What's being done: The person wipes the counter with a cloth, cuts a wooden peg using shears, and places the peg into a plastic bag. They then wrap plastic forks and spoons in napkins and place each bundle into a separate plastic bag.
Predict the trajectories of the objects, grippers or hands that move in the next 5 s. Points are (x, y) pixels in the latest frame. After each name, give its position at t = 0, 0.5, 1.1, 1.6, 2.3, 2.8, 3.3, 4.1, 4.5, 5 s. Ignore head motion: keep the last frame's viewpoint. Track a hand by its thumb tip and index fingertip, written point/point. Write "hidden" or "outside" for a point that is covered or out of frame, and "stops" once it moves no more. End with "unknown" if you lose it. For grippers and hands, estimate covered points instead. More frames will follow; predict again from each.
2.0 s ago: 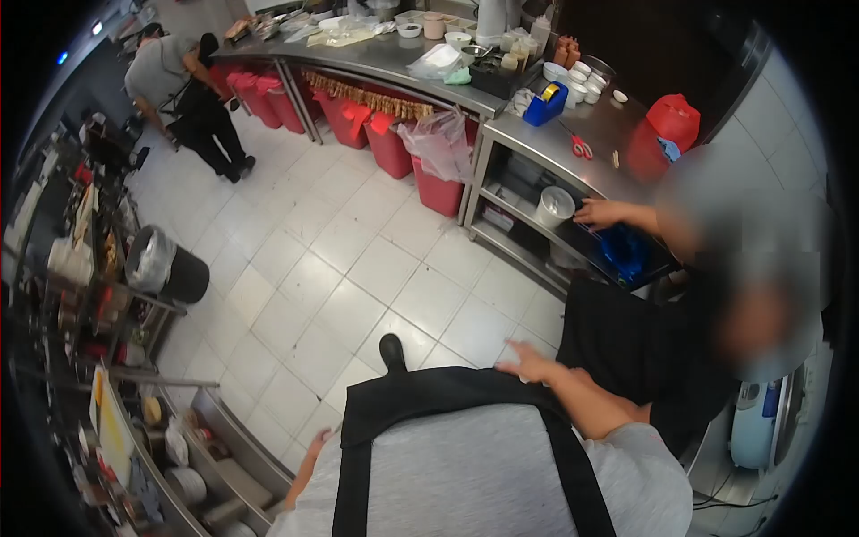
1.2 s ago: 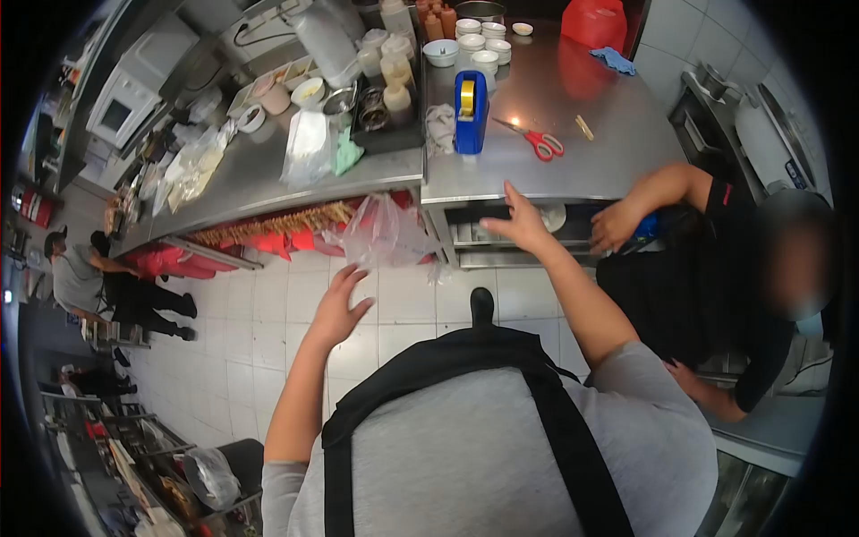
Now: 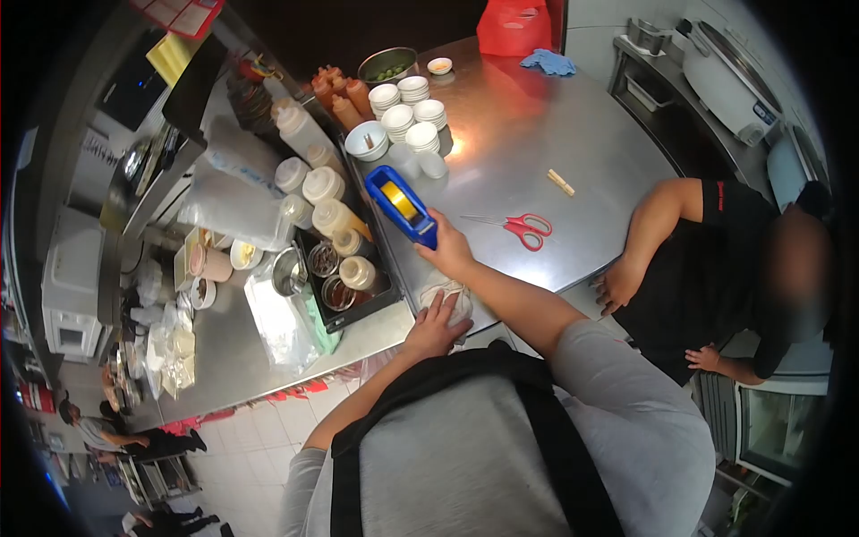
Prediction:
blue tape dispenser: (400, 205) (385, 191) stops
white cloth: (446, 299) (449, 288) (486, 181) (517, 289) (468, 259) (544, 238) (426, 366) (491, 269) stops
red-handled scissors: (517, 227) (517, 227) (560, 251) (574, 272) (577, 288) (603, 292) (491, 242) (470, 214) stops
wooden peg: (561, 183) (561, 183) (561, 183) (561, 183) (561, 183) (561, 183) (561, 183) (573, 210) (566, 246) (538, 272)
left hand: (452, 340)/(468, 322) (445, 308)/(452, 282) (499, 193)/(483, 164) (502, 319)/(522, 303) (494, 271)/(467, 242) (539, 267)/(553, 246) (424, 369)/(417, 369) (452, 260)/(445, 234) (482, 276)/(477, 261) (534, 284)/(528, 274)
right hand: (417, 247)/(433, 210) (472, 243)/(475, 211) (571, 281)/(574, 241) (589, 284)/(577, 266) (595, 305)/(582, 285) (611, 303)/(610, 281) (499, 254)/(498, 237) (580, 222)/(573, 204) (574, 235)/(569, 222) (561, 260)/(557, 257)

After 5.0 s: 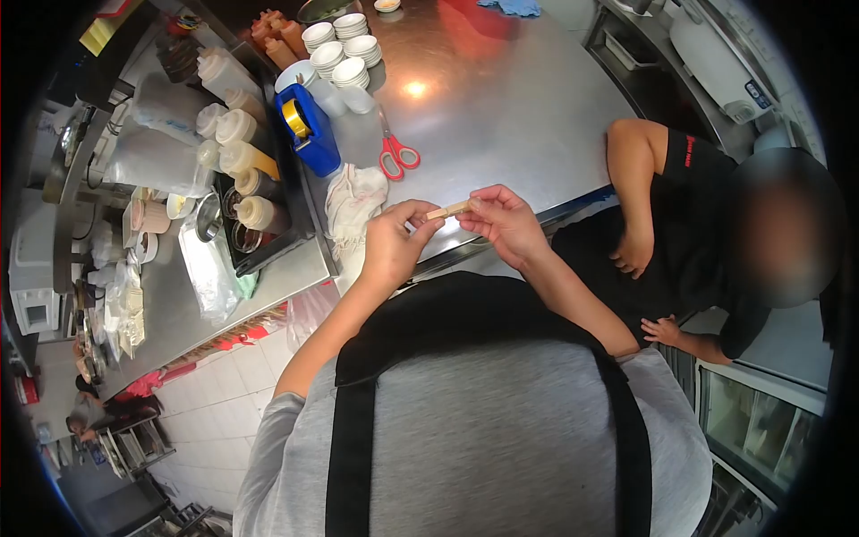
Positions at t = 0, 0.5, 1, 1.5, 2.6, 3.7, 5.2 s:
white cloth: (354, 208) (354, 208) (354, 208) (365, 210) (358, 244) stops
wooden peg: (448, 211) (422, 241) (409, 262) (430, 255) (380, 220) (320, 375) (283, 325)
left hand: (438, 224)/(432, 212) (405, 253)/(400, 243) (399, 278)/(392, 256) (373, 237)/(379, 224) (332, 386)/(330, 378) (276, 372)/(259, 352) (278, 321)/(283, 323)
right hand: (475, 199)/(472, 195) (450, 231)/(446, 245) (430, 252)/(437, 261) (447, 253)/(455, 250) (399, 212)/(397, 230) (328, 392)/(331, 393) (285, 341)/(292, 340)

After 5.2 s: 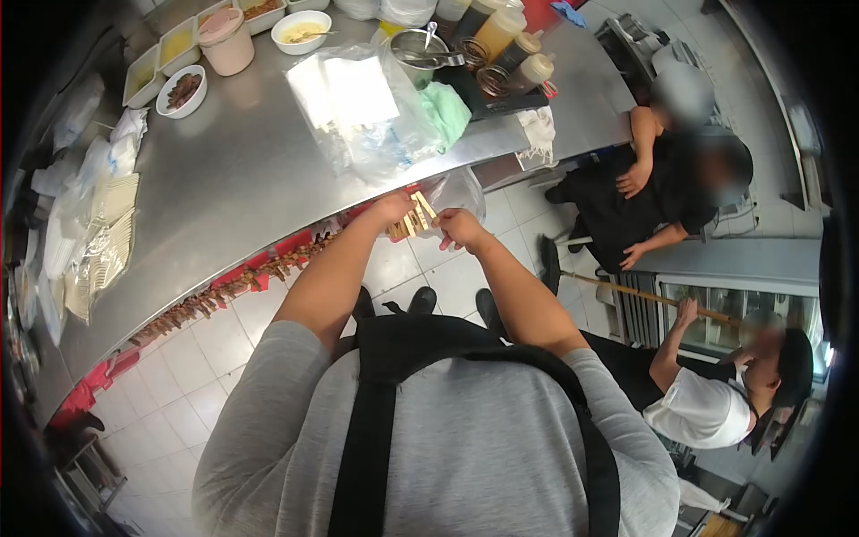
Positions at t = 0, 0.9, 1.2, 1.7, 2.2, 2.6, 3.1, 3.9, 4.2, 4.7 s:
green cloth: (444, 113) (444, 113) (438, 101) (477, 146) (444, 122) (452, 132) stops
white paper napkin: hidden hidden hidden hidden hidden hidden hidden hidden (33, 242) (150, 173)
left hand: (417, 202)/(413, 209) (285, 372)/(278, 357) (336, 247)/(338, 217) (380, 149)/(371, 108) (291, 253)/(281, 237) (143, 327)/(137, 327) (53, 266)/(48, 255) (48, 251)/(47, 243) (34, 265)/(34, 267) (160, 214)/(157, 206)
right hand: (433, 223)/(432, 226) (546, 189)/(545, 185) (448, 128)/(441, 104) (504, 142)/(498, 128) (437, 144)/(422, 110) (179, 282)/(174, 271) (204, 295)/(210, 286) (362, 347)/(371, 346) (349, 298)/(359, 291) (300, 223)/(302, 210)

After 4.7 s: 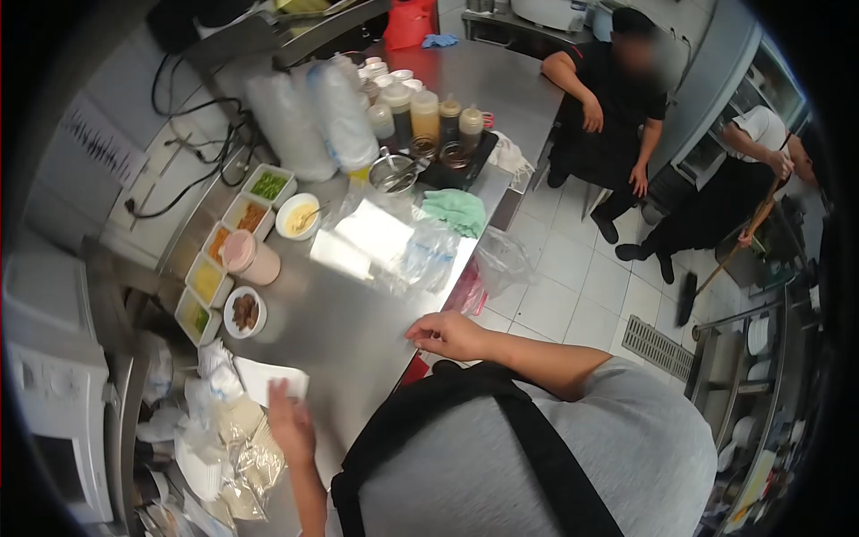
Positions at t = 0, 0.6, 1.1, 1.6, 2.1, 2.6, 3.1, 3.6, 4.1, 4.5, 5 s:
red-handled scissors: (476, 117) (476, 117) (476, 117) (476, 117) (476, 117) (468, 114) (503, 84) (550, 99) (435, 32) (382, 80) (382, 80)
blue cloth: (439, 40) (439, 40) (439, 40) (439, 40) (439, 40) (434, 44) (514, 110) (526, 101) (526, 101) (526, 101) (515, 115)
white paper napkin: (270, 381) (290, 368) stops
left hand: (301, 404)/(296, 400) (317, 362)/(292, 347) (323, 371)/(295, 388) (488, 293)/(469, 297) (528, 224)/(520, 231) (499, 112)/(482, 102) (530, 79)/(510, 78) (551, 93)/(536, 93) (551, 91)/(527, 102) (570, 158)/(544, 174) (450, 232)/(427, 239)
right hand: (419, 345)/(412, 336) (589, 387)/(593, 388) (629, 262)/(623, 269) (581, 237)/(575, 231) (482, 39)/(479, 39) (426, 56)/(421, 55) (524, 116)/(521, 119) (567, 98)/(553, 81) (436, 35)/(424, 26) (382, 73)/(374, 59) (526, 125)/(514, 118)

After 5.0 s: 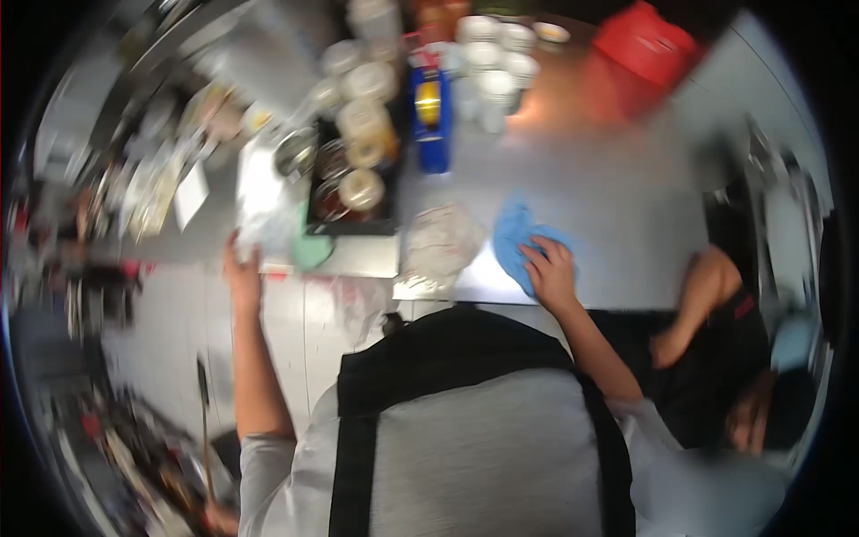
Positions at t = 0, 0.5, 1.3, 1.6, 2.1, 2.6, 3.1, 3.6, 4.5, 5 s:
blue cloth: (528, 244) (472, 345) (289, 235) (319, 211) (296, 231) (314, 233) stops
white paper napkin: (191, 195) (191, 195) (191, 195) (191, 195) (193, 194) (198, 199) (212, 197) (228, 202) (210, 209) (210, 209)
white paper napkin: hidden hidden hidden hidden hidden hidden (188, 220) (131, 176) (135, 184) (135, 184)
left hand: (254, 246)/(237, 233) (269, 185)/(240, 177) (236, 253)/(218, 237) (188, 249)/(178, 240) (175, 219)/(175, 216) (165, 224)/(161, 218) (179, 229)/(184, 224) (118, 193)/(123, 177) (157, 214)/(159, 208) (160, 209)/(161, 207)
right hand: (527, 267)/(524, 245) (465, 345)/(473, 327) (263, 283)/(255, 251) (283, 243)/(282, 221) (219, 240)/(217, 235) (186, 229)/(189, 226) (185, 224)/(188, 222) (192, 226)/(194, 210) (160, 205)/(160, 202) (173, 187)/(178, 180)

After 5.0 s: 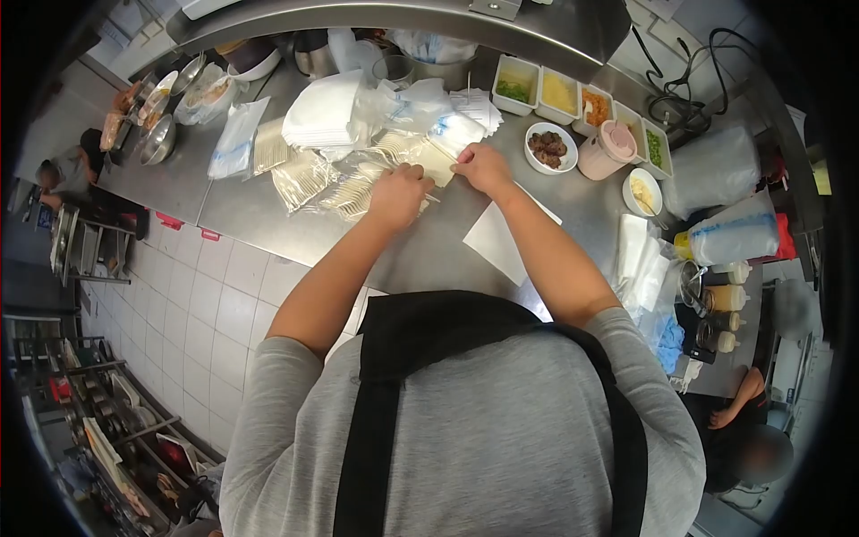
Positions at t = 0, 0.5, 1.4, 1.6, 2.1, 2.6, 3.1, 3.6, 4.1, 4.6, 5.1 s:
cream plastic fork: (448, 164) (563, 188) (527, 238) stops
cream plastic spoon: (423, 196) (535, 230) (526, 240) stops
left hand: (422, 195)/(423, 192) (536, 240)/(541, 232) (475, 288)/(494, 274) (478, 283)/(491, 271) (475, 283)/(488, 271) (490, 284)/(502, 271) (493, 285)/(513, 259) (483, 264)/(497, 225) (543, 312)/(574, 295) (508, 277)/(507, 261) (512, 292)/(519, 268)
right hand: (452, 170)/(463, 164) (588, 222)/(590, 217) (540, 266)/(545, 256) (534, 262)/(540, 252) (541, 273)/(558, 253) (568, 313)/(591, 307) (570, 310)/(593, 305) (673, 415)/(684, 420) (505, 397)/(505, 392) (636, 371)/(651, 366) (632, 348)/(645, 335)

